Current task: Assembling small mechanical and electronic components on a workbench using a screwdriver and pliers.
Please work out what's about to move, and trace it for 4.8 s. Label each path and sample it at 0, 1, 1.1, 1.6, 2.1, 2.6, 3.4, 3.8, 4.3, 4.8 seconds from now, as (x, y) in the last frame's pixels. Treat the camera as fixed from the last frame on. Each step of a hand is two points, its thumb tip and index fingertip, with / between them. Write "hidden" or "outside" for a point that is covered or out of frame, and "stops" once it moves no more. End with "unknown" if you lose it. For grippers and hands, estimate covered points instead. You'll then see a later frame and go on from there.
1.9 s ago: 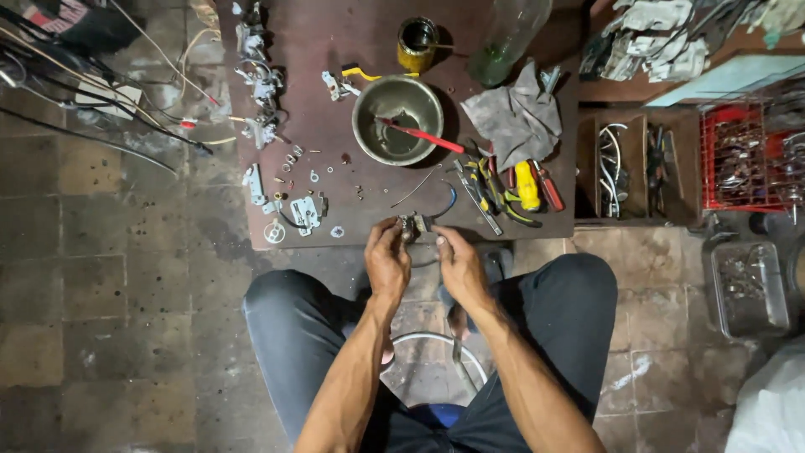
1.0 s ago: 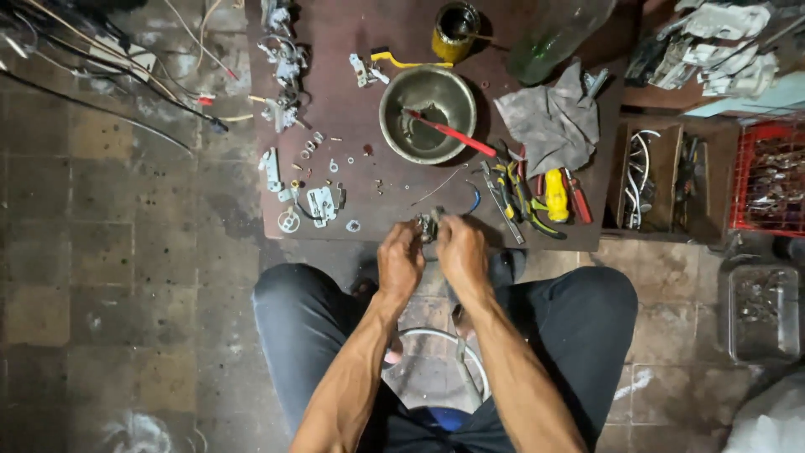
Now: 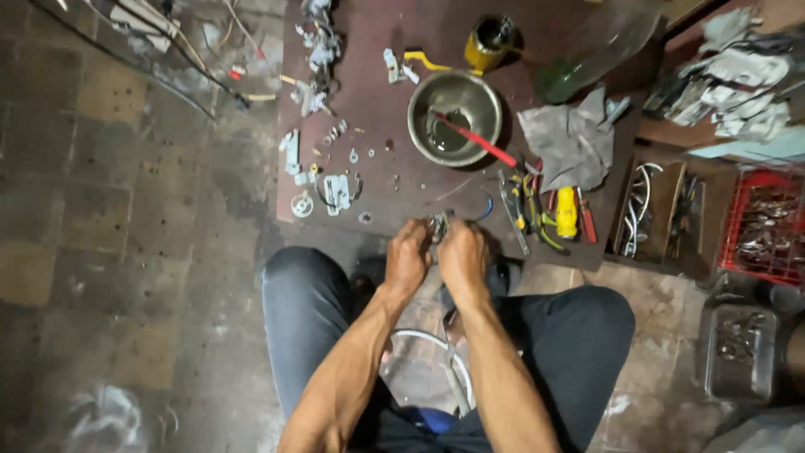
left hand: (431, 254)/(434, 236) (430, 252)/(431, 238) (427, 252)/(430, 237) (430, 242)/(427, 231) (422, 222)/(424, 216) (421, 224)/(423, 216) (428, 224)/(425, 222) stops
right hand: (451, 235)/(447, 233) (448, 237)/(441, 239) (450, 237)/(444, 236) (449, 229)/(443, 226) (457, 237)/(451, 229) (462, 231)/(456, 223) (454, 227)/(449, 223) (450, 227)/(444, 227) (451, 218)/(444, 215) (452, 221)/(445, 219)

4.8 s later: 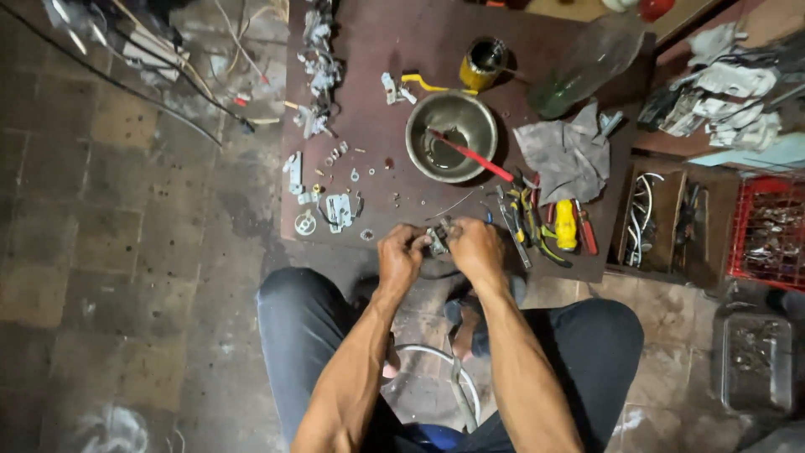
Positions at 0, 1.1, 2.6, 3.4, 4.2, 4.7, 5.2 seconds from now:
small metal valve assembly: (435, 240) (437, 239) (443, 240) (457, 233) stops
small wire brush: (445, 228) (453, 231) (457, 226) (468, 232) (460, 228) stops
left hand: (431, 236)/(426, 236) (431, 236)/(426, 235) (443, 244)/(436, 249) (453, 248)/(452, 238) (447, 246)/(453, 242) stops
right hand: (455, 233)/(448, 231) (461, 238)/(458, 230) (466, 239)/(463, 235) (475, 245)/(467, 237) (467, 235)/(461, 232) (462, 236)/(457, 233) (464, 241)/(456, 236)

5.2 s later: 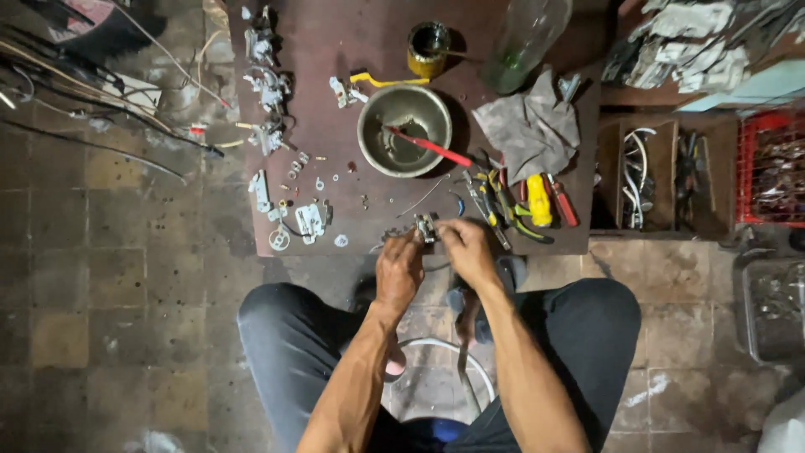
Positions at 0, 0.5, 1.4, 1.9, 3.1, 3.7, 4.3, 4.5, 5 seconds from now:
small metal valve assembly: (425, 229) (423, 228) (419, 220) (417, 221) (415, 217) (409, 213) (399, 213) (409, 218) (415, 223)
small wire brush: (434, 221) (430, 215) (454, 216) (441, 220) (426, 212) (454, 227) (449, 225) (447, 227) (435, 227)
left hand: (419, 241)/(424, 236) (418, 240)/(422, 237) (416, 233)/(415, 222) (413, 228)/(414, 233) (414, 229)/(413, 235) (407, 227)/(410, 223) (415, 224)/(385, 207) (414, 228)/(412, 215) (415, 241)/(420, 231)
right hand: (444, 233)/(436, 229) (438, 227)/(434, 225) (469, 232)/(461, 223) (438, 233)/(433, 227) (431, 224)/(429, 220) (461, 243)/(457, 234) (454, 243)/(455, 231) (453, 241)/(453, 230) (442, 242)/(436, 231)

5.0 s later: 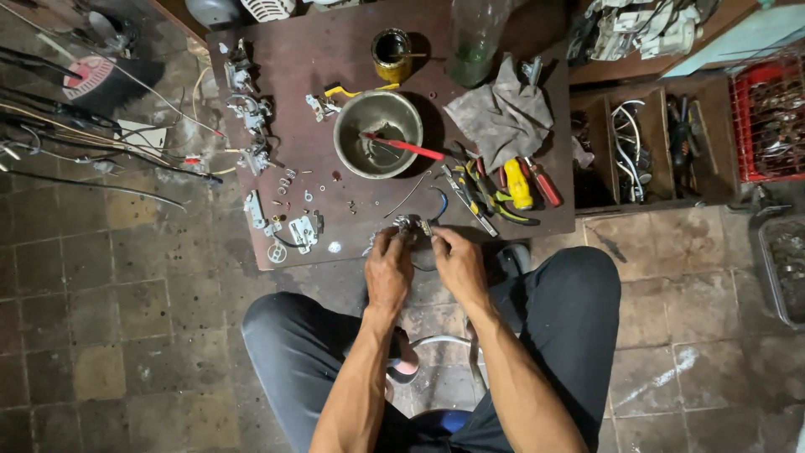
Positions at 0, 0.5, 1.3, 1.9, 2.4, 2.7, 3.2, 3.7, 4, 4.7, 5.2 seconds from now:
small metal valve assembly: (405, 225) (403, 229) (405, 231) (409, 223) (408, 224) (403, 229) (416, 234) (413, 239) (412, 237) (404, 241) (401, 245)
small wire brush: (426, 228) (421, 229) (426, 226) (420, 224) (444, 226) (437, 232) (431, 236) (420, 248) (419, 241) (414, 246) (410, 250)
left hand: (407, 242)/(411, 233) (401, 236)/(401, 226) (401, 234)/(404, 229) (408, 234)/(405, 231) (404, 245)/(406, 236) (394, 254)/(402, 240) (416, 248)/(403, 231) (408, 245)/(403, 229) (410, 246)/(407, 232) (402, 251)/(402, 238) (395, 254)/(398, 241)
right hand: (435, 240)/(428, 231) (432, 242)/(425, 233) (425, 242)/(421, 235) (424, 237)/(417, 225) (446, 245)/(442, 234) (450, 246)/(444, 239) (443, 251)/(437, 243) (427, 262)/(423, 252) (423, 251)/(418, 244) (419, 260)/(415, 255) (414, 264)/(411, 259)

